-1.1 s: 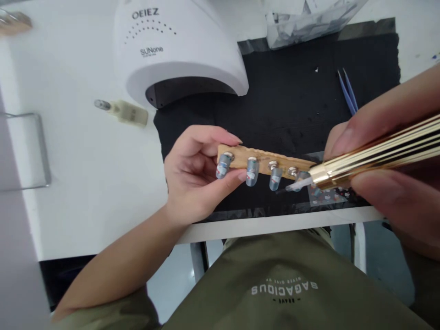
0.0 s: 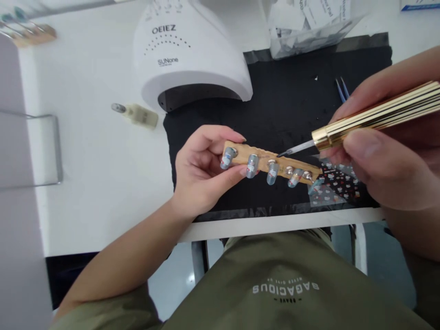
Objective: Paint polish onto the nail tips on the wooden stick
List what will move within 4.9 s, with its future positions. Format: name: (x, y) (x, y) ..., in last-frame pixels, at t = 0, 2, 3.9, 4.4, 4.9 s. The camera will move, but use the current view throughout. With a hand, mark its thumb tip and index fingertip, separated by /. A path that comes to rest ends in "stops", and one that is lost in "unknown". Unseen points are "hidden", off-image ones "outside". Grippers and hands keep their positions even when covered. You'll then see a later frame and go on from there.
gold-handled polish brush: (371, 119) hidden hidden (350, 142) (365, 144)
left hand: (254, 173)/(243, 141) (258, 179)/(242, 141) (267, 192)/(254, 143) (263, 180)/(252, 146) (264, 186)/(250, 144)

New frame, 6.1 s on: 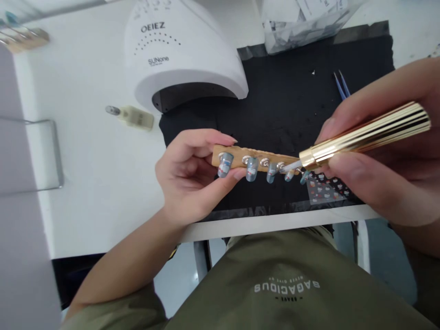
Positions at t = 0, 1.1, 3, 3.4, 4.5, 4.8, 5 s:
wooden stick with nail tips: (258, 160) (252, 152) (266, 157) stops
gold-handled polish brush: hidden (395, 102) (358, 114) (372, 103) (289, 157) (285, 161) (282, 160)
cream polish bottle: hidden hidden (135, 113) (22, 79) (232, 155) (232, 161) (238, 163)
left hand: (250, 213)/(232, 141) (239, 193)/(222, 133) (151, 124)/(121, 131) (22, 91)/outside (234, 157)/(243, 143) (235, 161)/(252, 147) (234, 161)/(252, 149)

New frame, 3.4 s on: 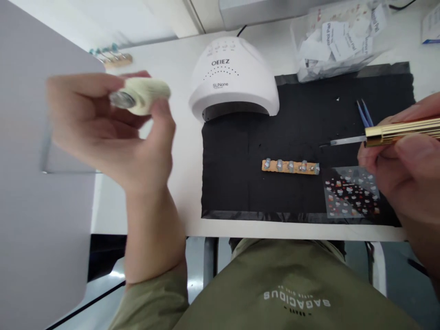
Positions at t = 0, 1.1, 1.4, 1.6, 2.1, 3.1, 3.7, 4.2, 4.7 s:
gold-handled polish brush: (395, 134) (320, 167) (315, 170) (310, 170) (313, 172) (341, 142) (346, 143) (384, 130) (374, 138)
cream polish bottle: (143, 95) (273, 161) (276, 165) (278, 167) (280, 169) (154, 88) (173, 104) (193, 108) (193, 108)
left hand: (148, 104)/(132, 88) (266, 163)/(277, 152) (266, 166)/(287, 156) (265, 166)/(286, 158) (269, 167)/(284, 159) (166, 106)/(147, 94) (184, 109)/(157, 103) (262, 170)/(246, 153) (269, 167)/(269, 160)
right hand: (395, 133)/(384, 118) (310, 172)/(304, 170) (294, 175)/(313, 179) (299, 169)/(335, 189) (296, 173)/(324, 184) (320, 149)/(324, 133) (329, 146)/(330, 142) (352, 140)/(362, 135) (349, 146)/(357, 146)

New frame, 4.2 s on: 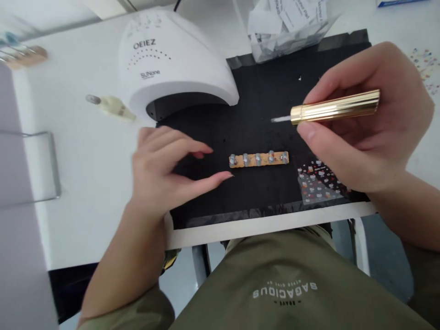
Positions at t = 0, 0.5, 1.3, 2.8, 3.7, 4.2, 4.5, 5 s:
wooden stick with nail tips: (258, 159) (256, 160) (238, 148) (239, 168) stops
gold-handled polish brush: (330, 108) (323, 119) (326, 123) (318, 130) (331, 133) (323, 136) (331, 139) (326, 137)
left hand: (228, 170)/(206, 153) (238, 164)/(236, 157) (227, 157)/(225, 135) (224, 182)/(219, 152) (234, 192)/(219, 154) (229, 184)/(220, 155) (229, 183)/(220, 154) (234, 195)/(222, 156)
right hand: (301, 124)/(308, 117) (300, 132)/(307, 131) (302, 131)/(308, 134) (284, 135)/(302, 144) (295, 138)/(326, 144) (285, 140)/(322, 144) (284, 146)/(308, 150) (286, 139)/(329, 147)

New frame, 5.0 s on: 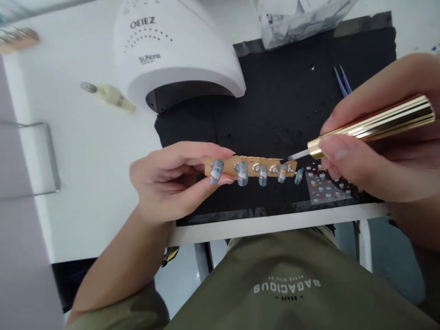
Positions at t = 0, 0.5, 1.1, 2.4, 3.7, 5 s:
gold-handled polish brush: (364, 131) (337, 150) (348, 152) hidden (377, 132) (386, 109)
left hand: (242, 194)/(231, 151) (237, 184)/(234, 151) (227, 177)/(229, 148) (226, 176)/(223, 147) (225, 175)/(226, 148) (237, 166)/(240, 144)
right hand: (309, 134)/(368, 144) (301, 154)/(331, 169) (301, 158)/(331, 165) (318, 114)/(362, 139) (326, 128)/(348, 152) (333, 103)/(343, 130)

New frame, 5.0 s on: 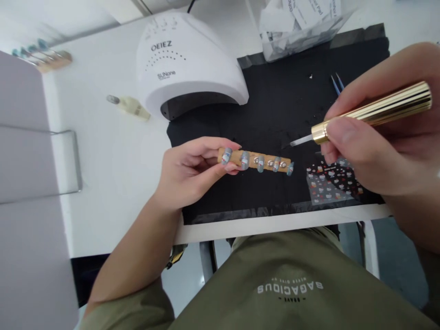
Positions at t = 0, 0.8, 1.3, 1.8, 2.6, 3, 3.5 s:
wooden stick with nail tips: (255, 160) (256, 149) (253, 150) stops
gold-handled polish brush: (364, 115) (356, 118) (365, 114) (361, 111) (360, 109) (317, 135) (301, 145)
cream polish bottle: (131, 106) (131, 106) (131, 106) (117, 105) hidden (234, 152) (234, 155)
left hand: (240, 167)/(243, 147) (240, 158)/(236, 149) unknown
right hand: (320, 112)/(331, 134) (315, 117)/(328, 131) (323, 114)/(329, 124) (325, 118)/(328, 118) (319, 123)/(332, 114) (289, 150)/(288, 138) (279, 159)/(276, 149)

